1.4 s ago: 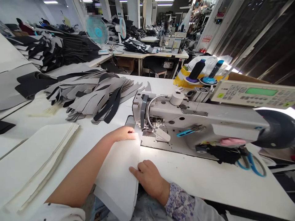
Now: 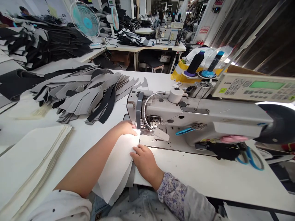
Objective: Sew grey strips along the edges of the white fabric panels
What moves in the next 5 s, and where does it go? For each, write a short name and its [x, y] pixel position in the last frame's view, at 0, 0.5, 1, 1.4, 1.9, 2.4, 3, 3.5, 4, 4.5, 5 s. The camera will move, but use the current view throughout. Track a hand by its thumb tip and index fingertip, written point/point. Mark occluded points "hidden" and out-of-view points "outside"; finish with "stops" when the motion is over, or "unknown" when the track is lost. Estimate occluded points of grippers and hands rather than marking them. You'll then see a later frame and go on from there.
grey fabric strip: [131, 178] [131, 175] [131, 174] [131, 171] [131, 172] [133, 169] [136, 151] [135, 148] [133, 154] [134, 146] [133, 146]
white fabric panel: [118, 165] [118, 162] [114, 146] [114, 147] [116, 143] [116, 136] [118, 129] [118, 127] [120, 123] [119, 120] [120, 120]
right hand: [136, 155]/[131, 156] [135, 151]/[132, 153] [137, 146]/[134, 147] [130, 177]/[130, 169] [128, 181]/[128, 173] [131, 175]/[130, 169] [132, 165]/[131, 159] [131, 169]/[131, 163] [131, 164]/[132, 159] [133, 160]/[133, 157] [133, 160]/[133, 156]

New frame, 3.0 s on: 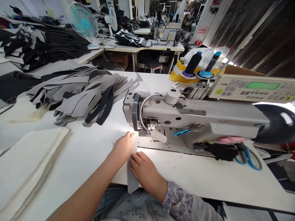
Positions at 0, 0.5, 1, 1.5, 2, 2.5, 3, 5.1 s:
grey fabric strip: [133, 153] [132, 150] [130, 157] [131, 148] [132, 148] [132, 148] [133, 146] [145, 85]
white fabric panel: [115, 131] [116, 129] [117, 125] [117, 122] [117, 122] [117, 121] [118, 119] [128, 97]
left hand: [127, 142]/[132, 141] [129, 141]/[130, 145] [133, 136]/[134, 140] [130, 139]/[134, 138] [123, 140]/[133, 139] [129, 140]/[134, 138] [131, 139]/[133, 139] unknown
right hand: [130, 168]/[129, 161] [129, 171]/[129, 165] [129, 166]/[130, 161] [132, 162]/[131, 158] [131, 162]/[131, 158] [132, 160]/[133, 157] [134, 152]/[134, 152] [136, 147]/[131, 143]

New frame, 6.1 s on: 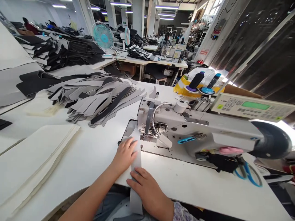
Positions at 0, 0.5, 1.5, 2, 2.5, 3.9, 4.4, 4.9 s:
grey fabric strip: [136, 163] [137, 167] [133, 167] [132, 170] [136, 161] [131, 178] hidden hidden
white fabric panel: hidden hidden hidden outside hidden [103, 138] [122, 178] [125, 173]
left hand: [135, 151]/[136, 142] [141, 145]/[143, 137] [140, 141]/[142, 136] [125, 140]/[127, 136] unknown
right hand: [135, 190]/[127, 181] [140, 178]/[132, 170] [136, 175]/[130, 162] [140, 176]/[131, 161] [140, 175]/[130, 166] [132, 167]/[126, 157] [137, 165]/[133, 164] [140, 160]/[136, 160]

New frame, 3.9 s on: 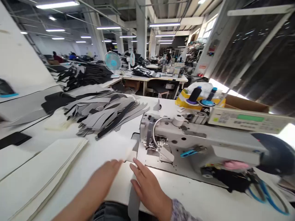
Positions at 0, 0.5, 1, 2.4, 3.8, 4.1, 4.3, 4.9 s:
grey fabric strip: [135, 193] hidden hidden [137, 207] [137, 199] [138, 197] [136, 192] [133, 205]
white fabric panel: [111, 150] [126, 191] [129, 187] [129, 185] [130, 178] [132, 173] [131, 174] [128, 157]
left hand: [107, 172]/[119, 163] [138, 165]/[138, 153] [138, 154]/[142, 153] [140, 152]/[138, 153] [144, 149]/[141, 149] [145, 143]/[143, 143] [143, 149]/[143, 149] [139, 172]/[140, 177]
right hand: [136, 182]/[130, 170] [141, 180]/[137, 179] [144, 175]/[140, 175] [142, 175]/[138, 174] [143, 171]/[140, 169] [144, 165]/[141, 164] [144, 163]/[141, 161] [136, 197]/[134, 181]

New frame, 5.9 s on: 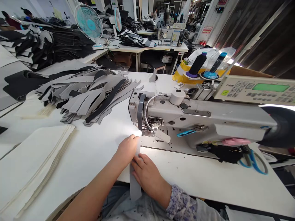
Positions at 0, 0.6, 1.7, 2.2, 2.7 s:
grey fabric strip: [135, 169] [134, 164] [133, 156] [135, 152] [135, 145]
white fabric panel: [118, 132] [118, 127] [120, 122] [120, 120] [121, 118]
left hand: [130, 145]/[136, 145] [135, 141]/[135, 144] [132, 140]/[135, 140] [136, 138]/[137, 138] [135, 137]/[139, 137]
right hand: [132, 173]/[131, 162] [131, 167]/[131, 159] [132, 159]/[132, 150] [133, 159]/[134, 153] [138, 152]/[134, 149]

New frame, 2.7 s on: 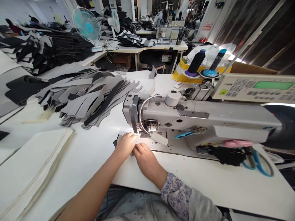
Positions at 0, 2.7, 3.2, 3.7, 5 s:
grey fabric strip: [134, 147] [145, 100] [149, 96] [154, 90] hidden
white fabric panel: [118, 120] [150, 80] [150, 82] [151, 85] [151, 85]
grey fabric strip: hidden hidden hidden [104, 101] [136, 181]
left hand: [133, 139]/[137, 139] [143, 89]/[146, 85] unknown

